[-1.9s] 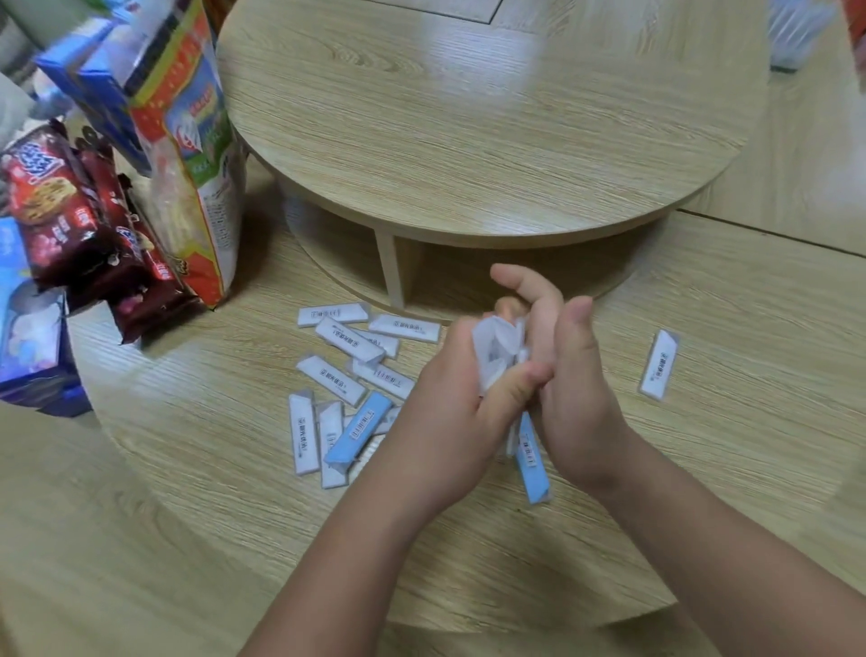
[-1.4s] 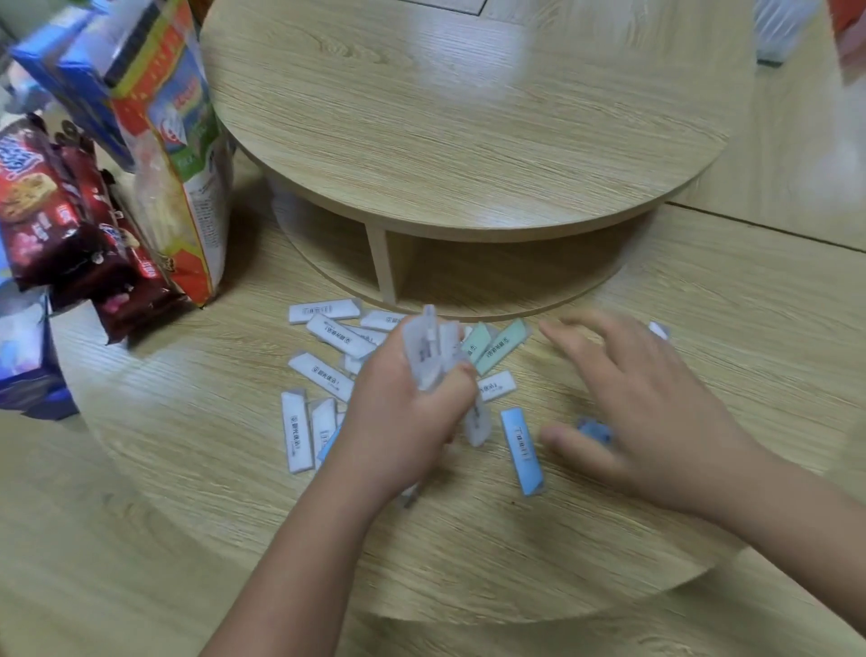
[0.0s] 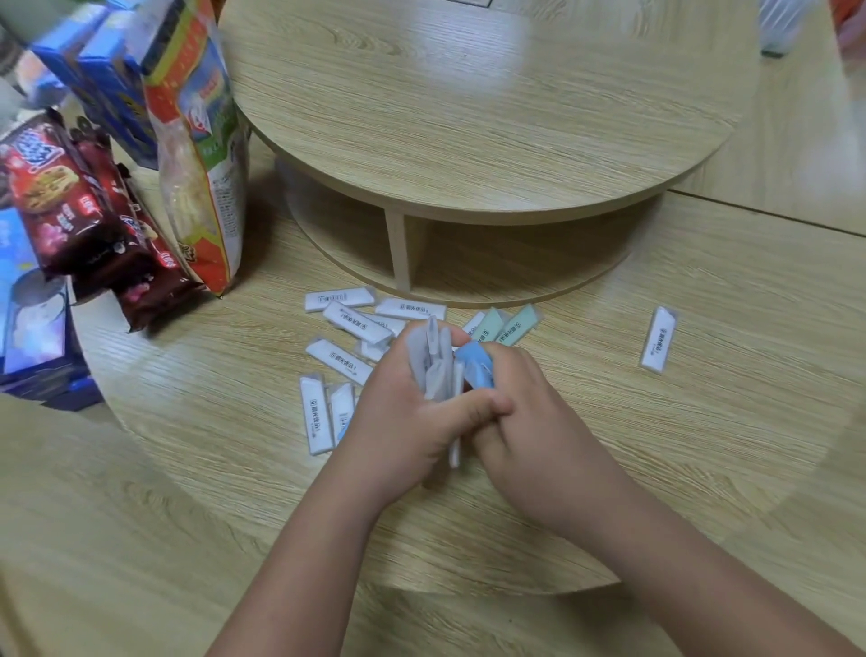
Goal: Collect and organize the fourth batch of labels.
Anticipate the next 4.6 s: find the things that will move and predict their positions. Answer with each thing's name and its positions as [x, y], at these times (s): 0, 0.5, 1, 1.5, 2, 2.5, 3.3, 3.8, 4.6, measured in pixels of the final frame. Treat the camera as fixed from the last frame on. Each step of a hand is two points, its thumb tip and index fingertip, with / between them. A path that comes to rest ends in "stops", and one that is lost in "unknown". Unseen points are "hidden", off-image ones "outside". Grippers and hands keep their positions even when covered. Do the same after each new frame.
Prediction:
bunch of white and blue labels: [437, 371] [423, 346] [430, 354] [236, 390] [241, 419] [242, 423] [261, 422] [252, 425] [252, 421]
bunch of white, green and blue labels: hidden hidden hidden [469, 364] [472, 361] [420, 461] [360, 423] [359, 437] [391, 458]
blue label: [476, 368] [483, 353] [458, 371] [259, 407] [259, 436] [256, 439] hidden hidden hidden
left hand: [511, 398]/[473, 351] [497, 337]/[454, 304] [485, 351]/[455, 316] [285, 381]/[263, 359] [286, 406]/[271, 406] [285, 408]/[270, 411] [295, 409]/[273, 405] [291, 412]/[271, 404] [289, 408]/[263, 393]
right hand: [465, 403]/[449, 353] [488, 385]/[476, 314] [500, 394]/[451, 328] [468, 389]/[449, 324] [494, 367]/[499, 355] [429, 466]/[411, 433] [375, 428]/[336, 385] [361, 477]/[291, 403] [410, 430]/[349, 422]

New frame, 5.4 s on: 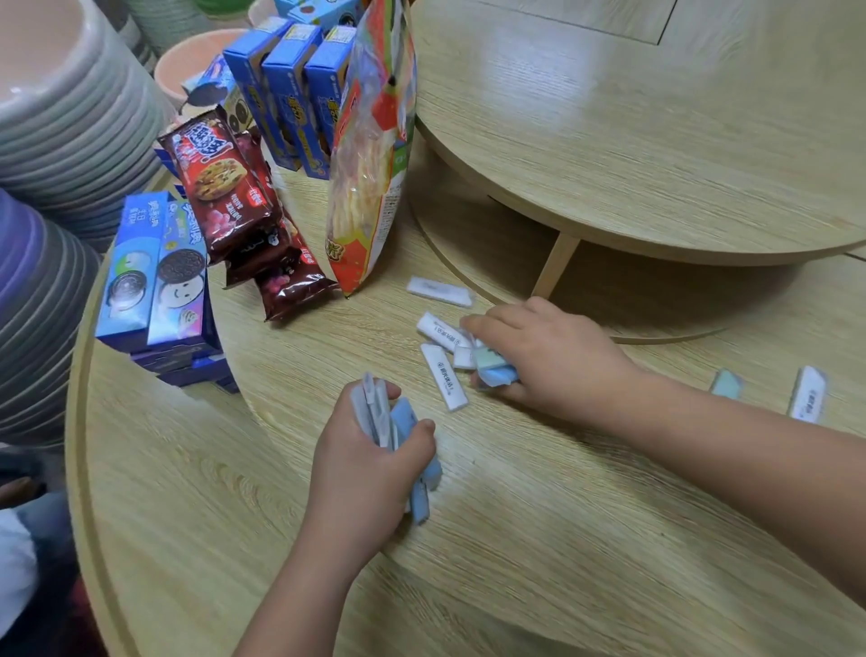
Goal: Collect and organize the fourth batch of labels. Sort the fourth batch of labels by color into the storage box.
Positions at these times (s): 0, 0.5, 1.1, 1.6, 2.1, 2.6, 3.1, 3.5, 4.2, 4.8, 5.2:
bunch of white and blue labels: [391, 427] [406, 407] [431, 386] [836, 529] hidden outside outside outside outside outside hidden
bunch of white, green and blue labels: [492, 366] [486, 354] [549, 355] outside hidden hidden outside outside outside [859, 125] hidden
left hand: [429, 419]/[403, 397] [439, 398]/[415, 385] [471, 383]/[445, 365] outside unknown
right hand: [475, 378]/[459, 314] [473, 369]/[453, 318] [541, 376]/[517, 323] outside unknown

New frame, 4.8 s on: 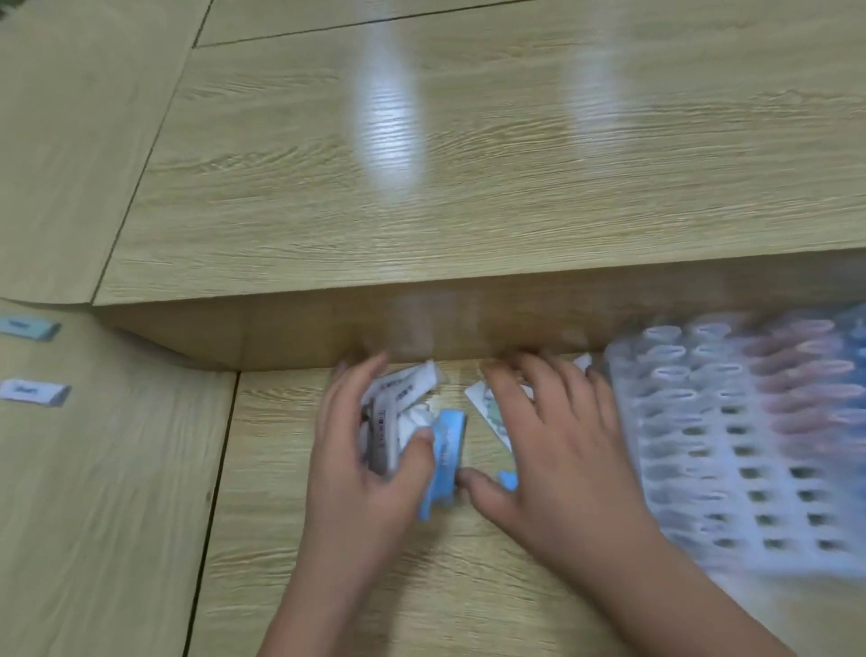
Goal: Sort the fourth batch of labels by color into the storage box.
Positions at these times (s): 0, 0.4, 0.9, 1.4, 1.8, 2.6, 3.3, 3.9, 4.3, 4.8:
white label: hidden [318, 436] [308, 422] [621, 410] [804, 424] hidden hidden hidden hidden hidden
white label: hidden hidden [435, 409] [832, 378] [823, 394] [730, 418] hidden hidden hidden hidden
white label: hidden [344, 461] [344, 461] [344, 461] [344, 461] [344, 461] [314, 456] [406, 450] outside hidden
white label: hidden hidden [400, 446] [400, 446] [400, 446] [400, 446] [400, 446] [538, 384] outside [756, 456]
left hand: [423, 431]/[391, 354] [349, 465]/[315, 428] [308, 430]/[309, 420] [605, 406]/[620, 387] [800, 439]/[831, 378] [774, 467]/[757, 447] [332, 469]/[304, 461] [390, 460]/[401, 437] outside [735, 519]/[763, 517]
right hand: [468, 475]/[493, 380] [382, 460]/[430, 408] [430, 380]/[424, 370] outside [844, 382]/outside [798, 433]/[756, 425] [369, 440]/[415, 382] [551, 339]/[552, 319] outside [815, 465]/[806, 457]

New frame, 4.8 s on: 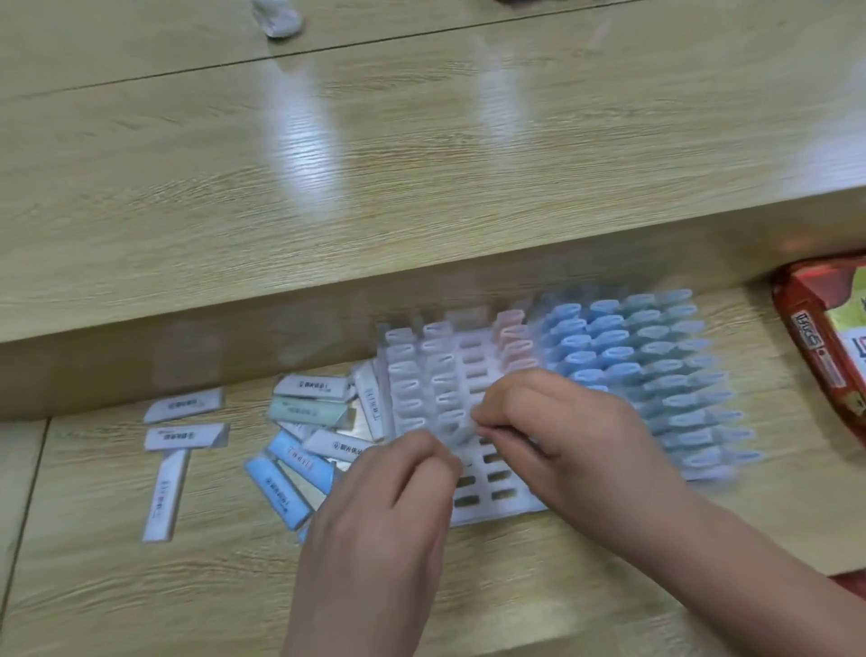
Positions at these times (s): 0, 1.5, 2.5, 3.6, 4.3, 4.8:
white label: [165, 496] [191, 444] [457, 503] hidden hidden hidden
white label: [338, 446] [404, 384] [551, 455] hidden hidden hidden
blue label: [277, 490] [277, 490] [277, 490] [277, 490] [276, 482] [299, 415]
blue label: [302, 462] [302, 462] [302, 462] [302, 462] [291, 449] [502, 427]
left hand: [430, 481]/[444, 475] [212, 461]/[193, 446] [459, 511]/[462, 494] [404, 524]/[415, 489] [255, 474]/[232, 462] [274, 421]/[276, 395]
right hand: [482, 427]/[479, 422] [426, 370]/[366, 355] [514, 460]/[506, 405] [527, 481]/[447, 438] [361, 497]/[339, 466] [560, 420]/[508, 378]

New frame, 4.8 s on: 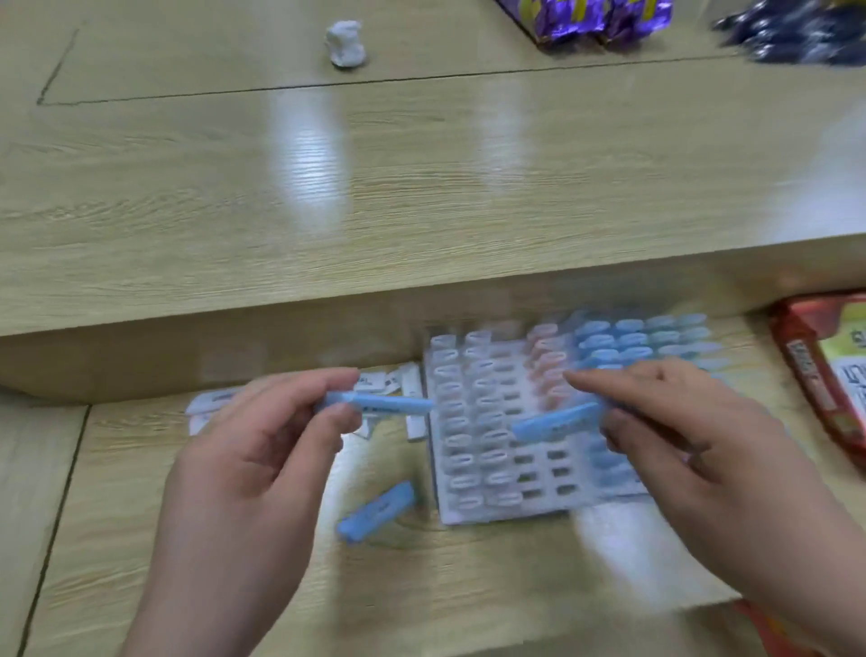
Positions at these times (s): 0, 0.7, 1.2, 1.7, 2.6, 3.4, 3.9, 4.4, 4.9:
blue label: [379, 402] [677, 410] hidden hidden hidden hidden hidden hidden hidden
blue label: [558, 421] [692, 393] hidden hidden hidden hidden hidden hidden hidden
blue label: [376, 511] [376, 511] [376, 511] [376, 511] [348, 488] [771, 377] [720, 393] [675, 419] [659, 429]
green label: [349, 408] [349, 408] [349, 408] [349, 408] [311, 415] [698, 401] [686, 448] stops
left hand: [365, 404]/[372, 381] [681, 416]/[679, 414] [647, 415]/[650, 429] [549, 430]/[554, 404] [293, 431]/[291, 416] [692, 417]/[723, 398] [694, 458]/[691, 436] [681, 455]/[678, 448] [667, 453]/[680, 424]
right hand: [608, 417]/[563, 378] [712, 399]/[708, 386] [691, 407]/[661, 392] [642, 413]/[605, 387] [356, 497]/[357, 488] [771, 384]/[770, 366] [771, 380]/[760, 373] [729, 420]/[724, 396] [704, 433]/[689, 414]

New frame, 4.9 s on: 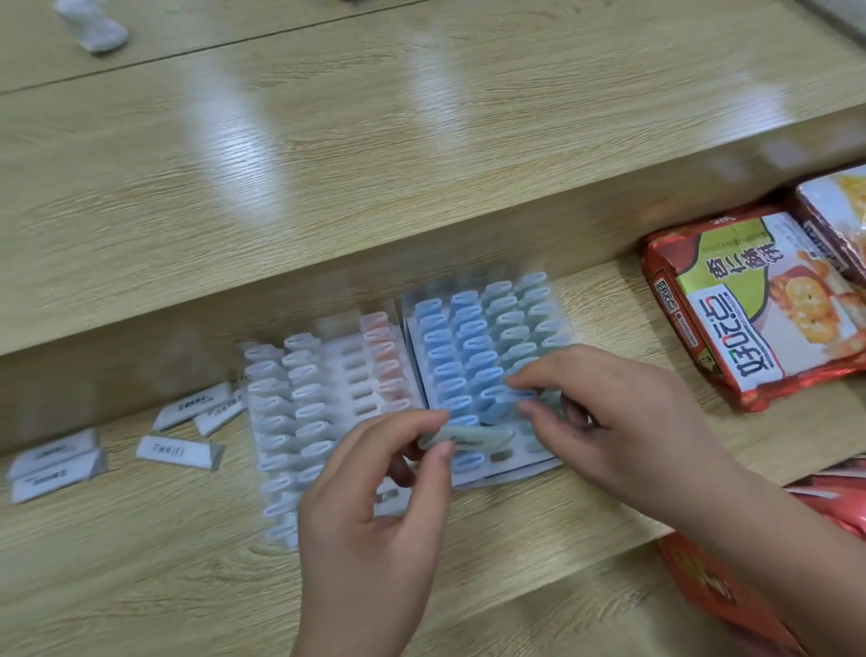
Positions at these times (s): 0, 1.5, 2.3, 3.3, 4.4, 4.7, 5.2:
white label: [57, 475] [57, 475] [59, 475] [176, 419] [335, 365] [341, 383] [337, 338]
white label: [179, 452] [179, 452] [169, 448] [313, 374] [328, 335] [335, 338] hidden
left hand: [452, 447]/[457, 414] [464, 455]/[467, 410] [22, 502]/[10, 464] [136, 426]/[119, 397] [312, 376]/[317, 356] [317, 400]/[323, 384] [320, 356]/[324, 339]
right hand: [523, 407]/[511, 388] [517, 451]/[496, 431] [233, 491]/[212, 466] [335, 370]/[339, 341] [350, 332]/[347, 323] [361, 326]/[358, 316] [348, 322]/[341, 320]

